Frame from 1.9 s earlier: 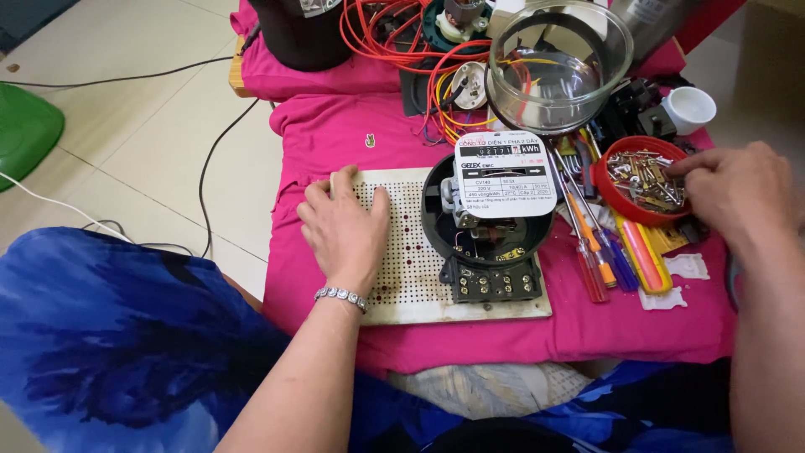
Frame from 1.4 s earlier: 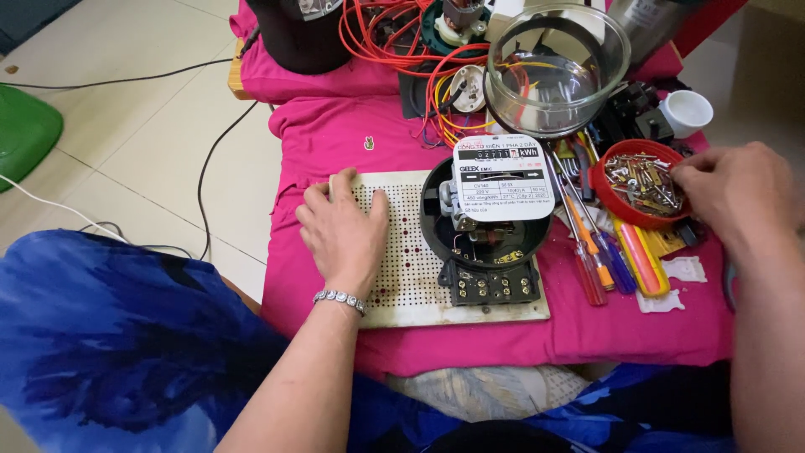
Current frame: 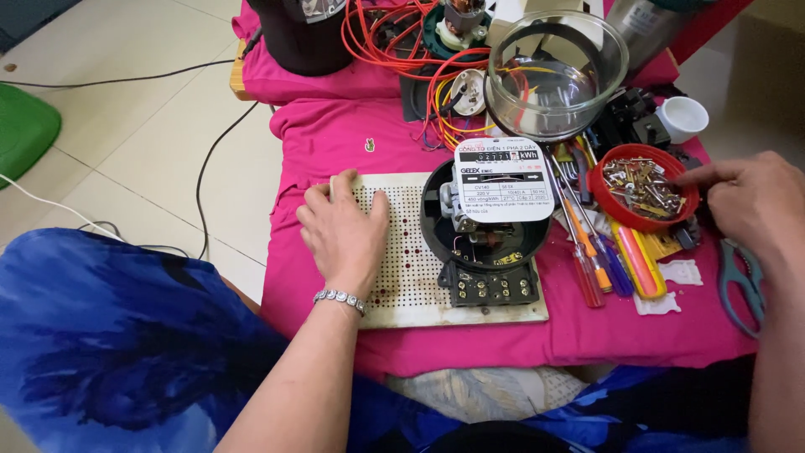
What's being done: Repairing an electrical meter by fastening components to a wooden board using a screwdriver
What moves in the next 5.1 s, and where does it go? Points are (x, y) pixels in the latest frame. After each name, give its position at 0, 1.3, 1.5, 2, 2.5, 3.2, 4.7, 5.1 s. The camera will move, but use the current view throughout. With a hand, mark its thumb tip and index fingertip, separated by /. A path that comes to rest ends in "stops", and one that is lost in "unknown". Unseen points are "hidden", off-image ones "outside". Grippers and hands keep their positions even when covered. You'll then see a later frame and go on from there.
right hand: (732, 194)/(684, 181) (674, 183)/(677, 186) (668, 190)/(674, 187) (648, 172)/(649, 169) (643, 167)/(649, 164) (666, 195)/(677, 196) (683, 184)/(696, 187) (673, 160)/(669, 155)

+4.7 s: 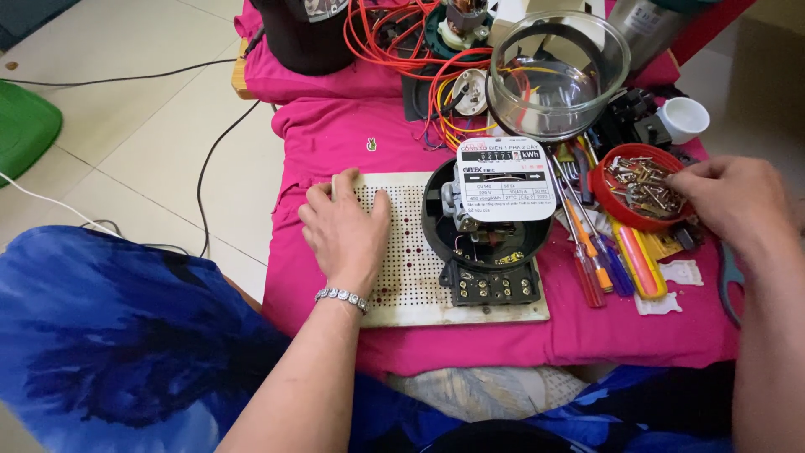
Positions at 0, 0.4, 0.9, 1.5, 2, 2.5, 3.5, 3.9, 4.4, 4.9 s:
small silver screw: hidden (652, 162) (396, 241) (376, 191) (360, 191) (358, 192) (365, 176) stops
left hand: (381, 194)/(352, 174) (382, 195)/(352, 175) (366, 177)/(352, 161) (371, 179)/(379, 179) (357, 173)/(357, 163) (345, 185)/(348, 172) (364, 178)/(361, 173) (365, 179)/(362, 174) (365, 183)/(362, 177) (362, 189)/(361, 181)
right hand: (679, 184)/(692, 187) (670, 161)/(666, 156) (415, 244)/(400, 237) (384, 186)/(380, 197) (378, 205)/(373, 218) (380, 214)/(368, 217) (380, 221)/(368, 222) (379, 223)/(366, 222) stops

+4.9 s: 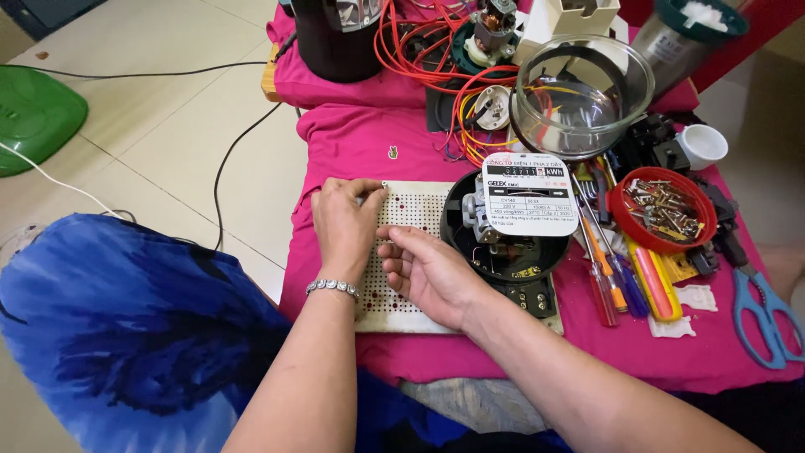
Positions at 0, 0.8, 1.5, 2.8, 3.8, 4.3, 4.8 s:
left hand: (381, 194)/(380, 187) (394, 184)/(380, 185) (388, 190)/(389, 181) (394, 193)/(383, 181) (392, 190)/(383, 187) stops
right hand: (394, 231)/(381, 231) (395, 236)/(382, 235) (392, 236)/(380, 238) (393, 236)/(380, 237) (396, 247)/(379, 244) (547, 262)/(530, 282) (555, 252)/(544, 266)

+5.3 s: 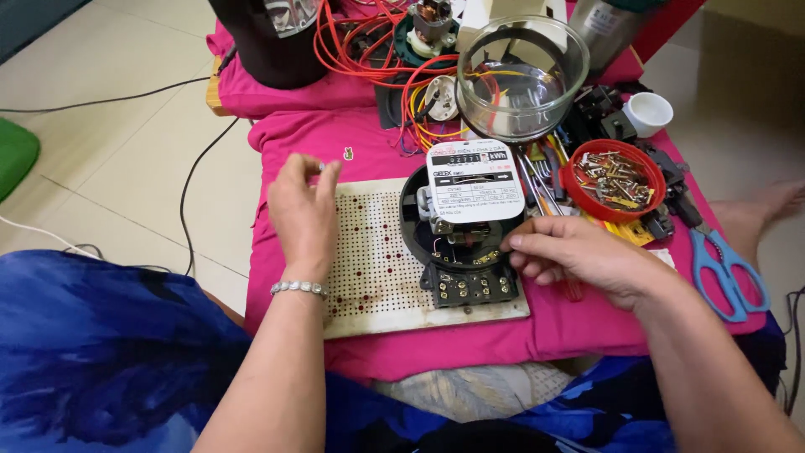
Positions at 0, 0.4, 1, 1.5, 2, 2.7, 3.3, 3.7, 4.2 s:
small silver screw: (322, 165) (441, 235) (489, 271) (647, 176) hidden hidden hidden hidden hidden
left hand: (336, 165)/(324, 176) (443, 247)/(426, 216) (477, 274)/(429, 256) (399, 198)/(394, 203) stops
right hand: (520, 239)/(509, 252) (515, 250)/(505, 261) (502, 264)/(499, 278) (659, 181)/(661, 173) (646, 180)/(646, 168) (652, 181)/(661, 172) (642, 174)/(646, 167) (650, 173)/(631, 173) (639, 169)/(613, 163)

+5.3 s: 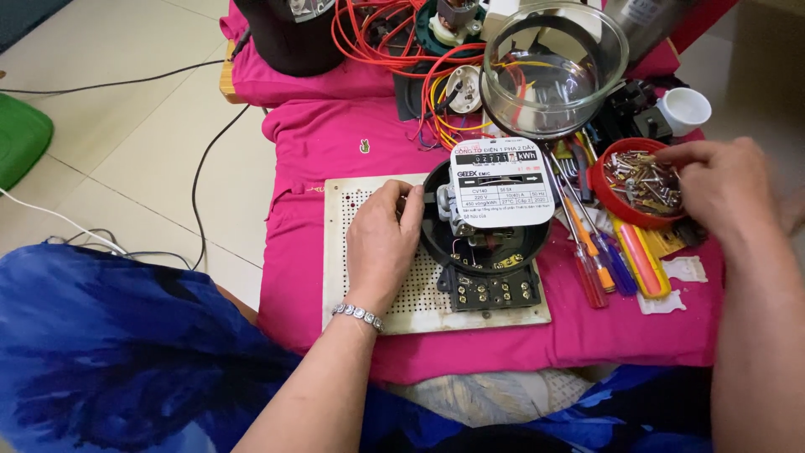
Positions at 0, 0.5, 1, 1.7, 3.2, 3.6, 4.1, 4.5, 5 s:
right hand: (709, 181)/(666, 160) (711, 178)/(668, 159) (714, 183)/(679, 168) (680, 168)/(676, 163) (655, 164)/(680, 158) (657, 166)/(674, 169) (690, 169)/(705, 171) (694, 170)/(687, 160) (698, 167)/(692, 160)

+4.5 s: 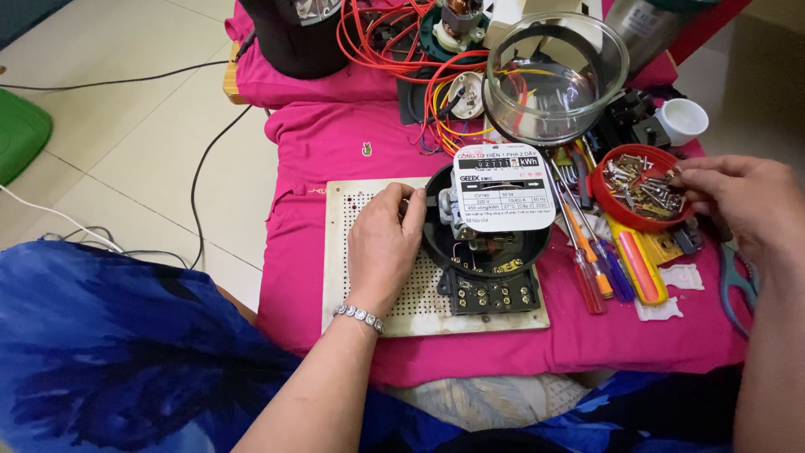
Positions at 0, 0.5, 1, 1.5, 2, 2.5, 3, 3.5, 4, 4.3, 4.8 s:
right hand: (690, 177)/(683, 167) (694, 174)/(688, 167) (701, 177)/(694, 166) (674, 163)/(675, 157) (675, 153)/(683, 150) (708, 157)/(696, 156) (691, 172)/(686, 163) (651, 190)/(671, 190) (632, 204)/(641, 192) (665, 189)/(676, 184) (644, 195)/(659, 188)

